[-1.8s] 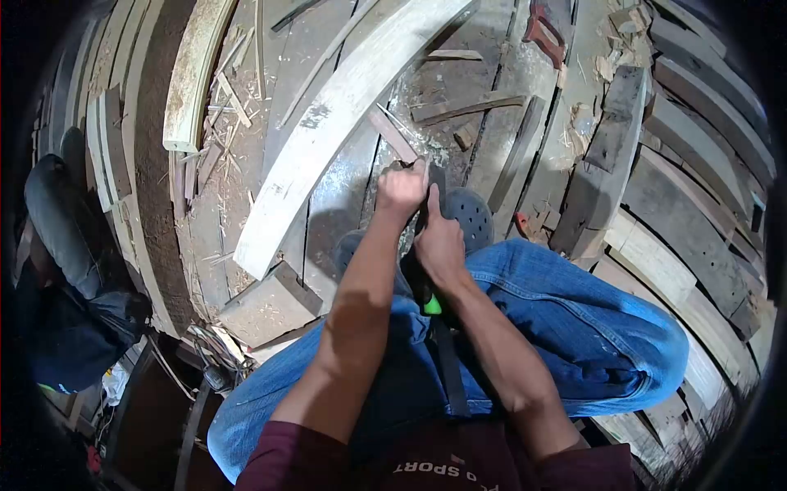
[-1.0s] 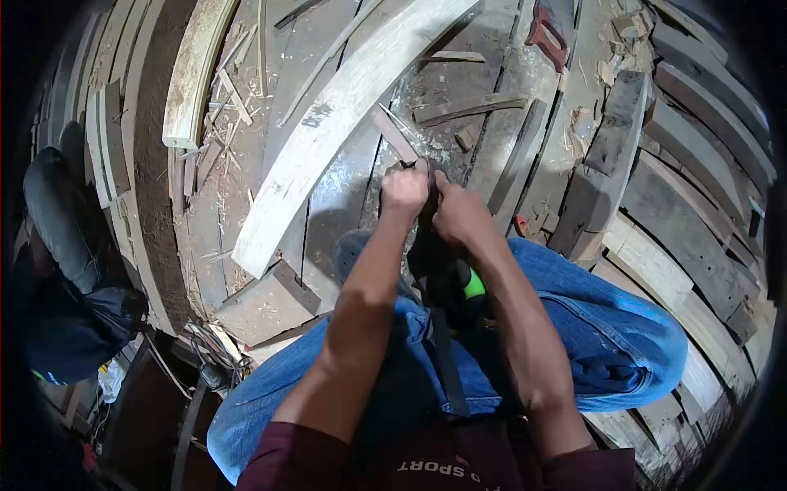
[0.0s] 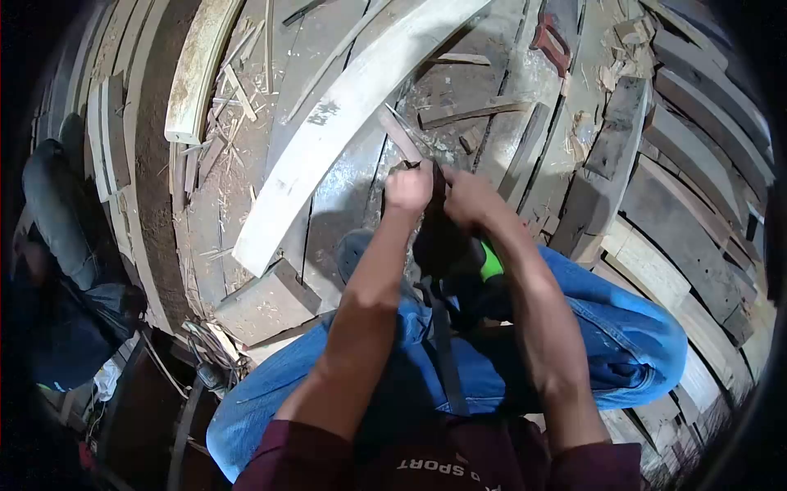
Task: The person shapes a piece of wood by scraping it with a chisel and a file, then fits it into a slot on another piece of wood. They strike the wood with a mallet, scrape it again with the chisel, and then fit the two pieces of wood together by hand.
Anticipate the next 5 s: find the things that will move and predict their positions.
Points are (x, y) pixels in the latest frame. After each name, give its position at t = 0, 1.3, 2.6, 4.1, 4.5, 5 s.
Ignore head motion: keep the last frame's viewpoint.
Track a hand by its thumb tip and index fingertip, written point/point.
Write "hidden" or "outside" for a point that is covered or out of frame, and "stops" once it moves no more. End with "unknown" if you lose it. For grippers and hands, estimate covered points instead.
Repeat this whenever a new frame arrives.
chisel with green and black handle: (467, 233) (506, 200) (471, 224) (499, 189) (495, 196) (512, 200)
thin pale wooden strip with rounded tip: (414, 145) (428, 152) (424, 152) (427, 154) stops
right hand: (448, 197)/(445, 180) (453, 171)/(459, 173) (435, 183)/(449, 180) (439, 169)/(449, 169) (444, 168)/(450, 168) (447, 165)/(457, 174)

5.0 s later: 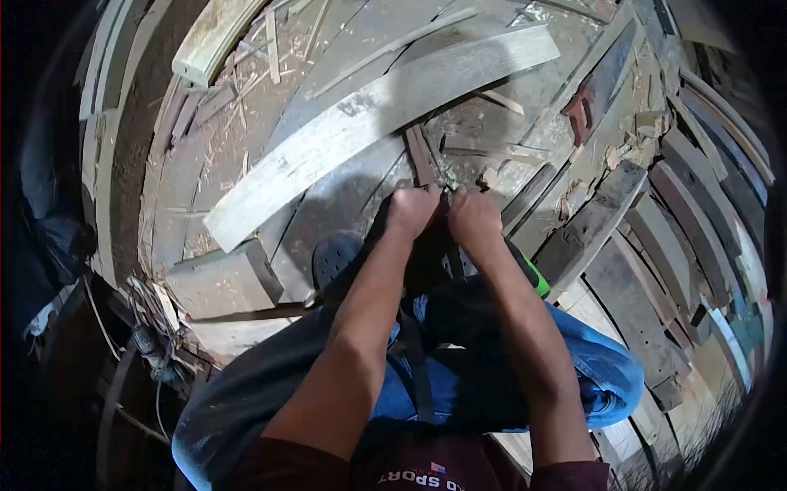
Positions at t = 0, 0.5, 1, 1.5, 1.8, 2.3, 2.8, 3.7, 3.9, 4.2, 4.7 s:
chisel with green and black handle: (507, 248) (484, 246) (464, 253) (477, 247) (485, 243) (626, 306) (630, 353) (675, 316) (645, 311) (597, 296) (633, 294)
thin pale wooden strip with rounded tip: (439, 178) (440, 181) (441, 183) (439, 178) (436, 172) (431, 165) (428, 181) (578, 177) (596, 206) (513, 189) (541, 240)
left hand: (428, 201)/(424, 198) (427, 200)/(425, 196) (427, 201)/(424, 195) (426, 200)/(424, 196) (427, 204)/(427, 195) (428, 201)/(424, 197) (430, 200)/(421, 195) (634, 81)/(596, 89) (674, 121)/(627, 109) (598, 165)/(556, 183) (603, 224)/(583, 223)
right hand: (457, 197)/(462, 208) (452, 208)/(457, 209) (444, 204)/(448, 205) (451, 201)/(455, 214) (459, 198)/(453, 210) (600, 291)/(586, 186) (639, 335)/(626, 319) (698, 298)/(681, 299) (668, 293)/(639, 260) (615, 270)/(575, 251) (644, 260)/(613, 259)

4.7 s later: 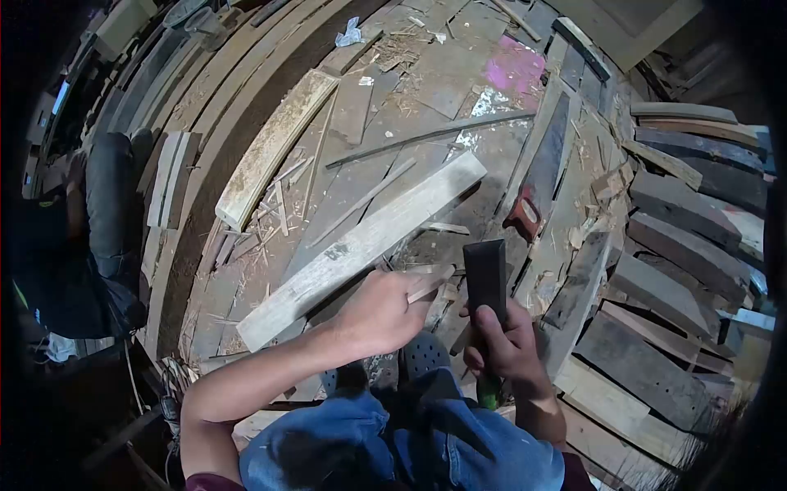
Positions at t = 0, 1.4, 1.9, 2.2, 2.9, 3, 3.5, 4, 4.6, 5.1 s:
chisel with green and black handle: (489, 338) (497, 325) (505, 310) (499, 343) (493, 342) (496, 339) (488, 328) (511, 333) (486, 345) (518, 327)
thin pale wooden strip with rounded tip: (384, 309) (380, 321) (360, 317) (355, 329) (381, 341) (384, 340) (379, 348) (356, 340) (330, 351) (323, 344)
left hand: (428, 293)/(428, 298) (413, 312)/(421, 302) (410, 310)/(399, 307) (425, 299)/(407, 319) (438, 296)/(420, 335) (438, 295)/(418, 335) (441, 314)/(428, 335) (419, 301)/(406, 322) (435, 309)/(418, 315) (443, 321)/(409, 333)
right hand: (483, 308)/(462, 316) (474, 324)/(482, 322) (492, 294)/(496, 300) (487, 326)/(485, 324) (473, 337)/(477, 329) (477, 336)/(482, 329) (473, 318)/(480, 316) (491, 332)/(493, 319) (474, 349)/(475, 336) (499, 320)/(501, 318)

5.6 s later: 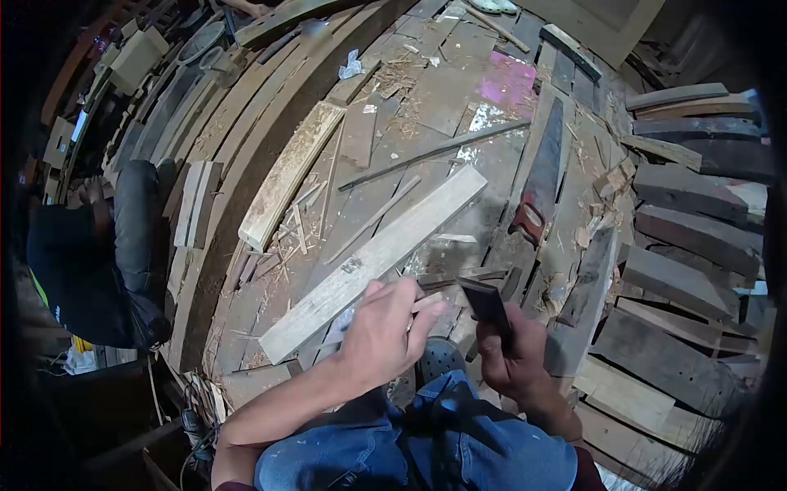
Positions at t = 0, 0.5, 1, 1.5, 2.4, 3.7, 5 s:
chisel with green and black handle: (499, 330) (510, 317) (692, 370) (540, 337) (534, 410) (542, 469) (599, 279)
thin pale wooden strip with rounded tip: (381, 320) (385, 320) outside (338, 408) (328, 388) (382, 390) (368, 379)
left hand: (439, 308)/(424, 304) (430, 289)/(426, 296) (698, 191)/(550, 278) (350, 240)/(430, 271) (327, 294)/(392, 352) (425, 347)/(479, 384) (460, 351)/(439, 363)
right hand: (478, 331)/(478, 318) (492, 334)/(488, 302) (647, 413)/(670, 313) (479, 382)/(532, 319) (448, 438)/(520, 381) (417, 460)/(412, 433) (508, 262)/(558, 258)

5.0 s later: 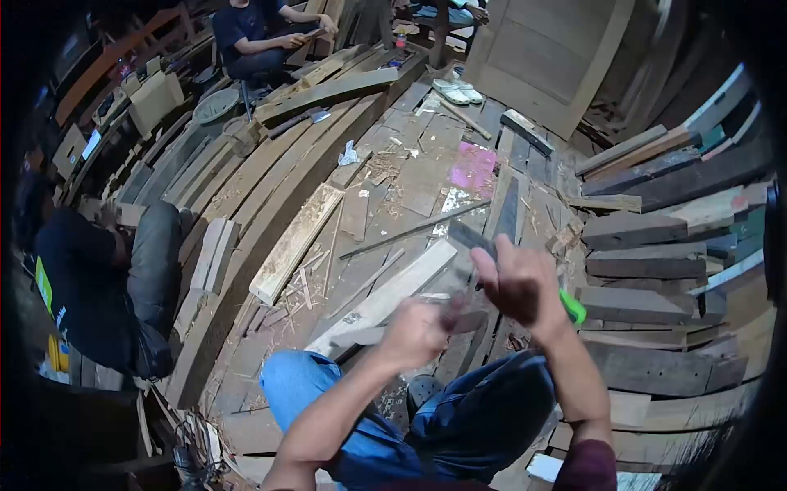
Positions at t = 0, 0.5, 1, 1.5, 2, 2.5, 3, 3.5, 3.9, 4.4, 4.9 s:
chisel with green and black handle: (514, 270) (485, 297) (493, 264) (481, 285) (462, 292) (354, 200) hidden hidden hidden hidden hidden
thin pale wooden strip with rounded tip: (408, 330) (400, 324) (382, 296) (374, 283) (410, 289) (238, 347) hidden hidden hidden hidden hidden
left hand: (455, 293)/(442, 327) (431, 269)/(432, 302) (360, 232)/(382, 250) (321, 222)/(346, 234) (431, 273)/(429, 272) (319, 329)/(289, 283) unknown
right hand: (469, 266)/(494, 266) (460, 301)/(479, 301) (486, 270)/(488, 279) (461, 296)/(480, 293) (448, 302)/(453, 303) (363, 203)/(331, 169) (240, 373)/(234, 349) (319, 330)/(338, 319) (332, 322)/(342, 320) (332, 328)/(343, 328) (320, 341)/(328, 330)

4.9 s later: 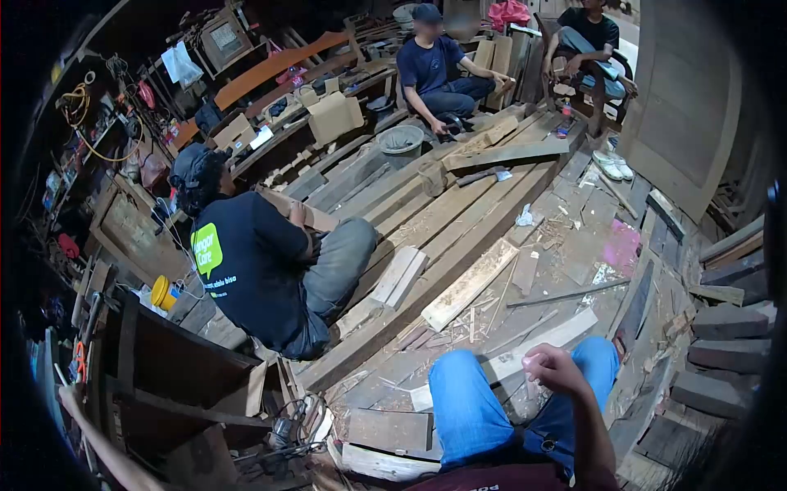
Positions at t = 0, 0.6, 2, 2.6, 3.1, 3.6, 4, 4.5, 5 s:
thin pale wooden strip with rounded tip: (65, 387) (67, 397) hidden (580, 344) (564, 330) (551, 316) (532, 313) (530, 314) (494, 323)
long dark grey flat file stick: hidden hidden (591, 403) (640, 385) (592, 266) (625, 273) (556, 296) (560, 291) (548, 303)
left hand: (77, 392)/(68, 382) (76, 415)/(66, 400) (296, 233)/(287, 215) (569, 295)/(578, 312) (579, 298)/(577, 316) (555, 318)/(548, 325) (539, 308)/(538, 317) (537, 310)/(535, 316) (520, 316)/(506, 316)
right hand: (527, 366)/(529, 360) (552, 374)/(553, 374) (575, 423)/(579, 430) (630, 383)/(630, 388) (588, 309)/(594, 307) (609, 301)/(611, 302) (574, 322)/(584, 317) (579, 316)/(589, 310) (568, 325)/(576, 317)

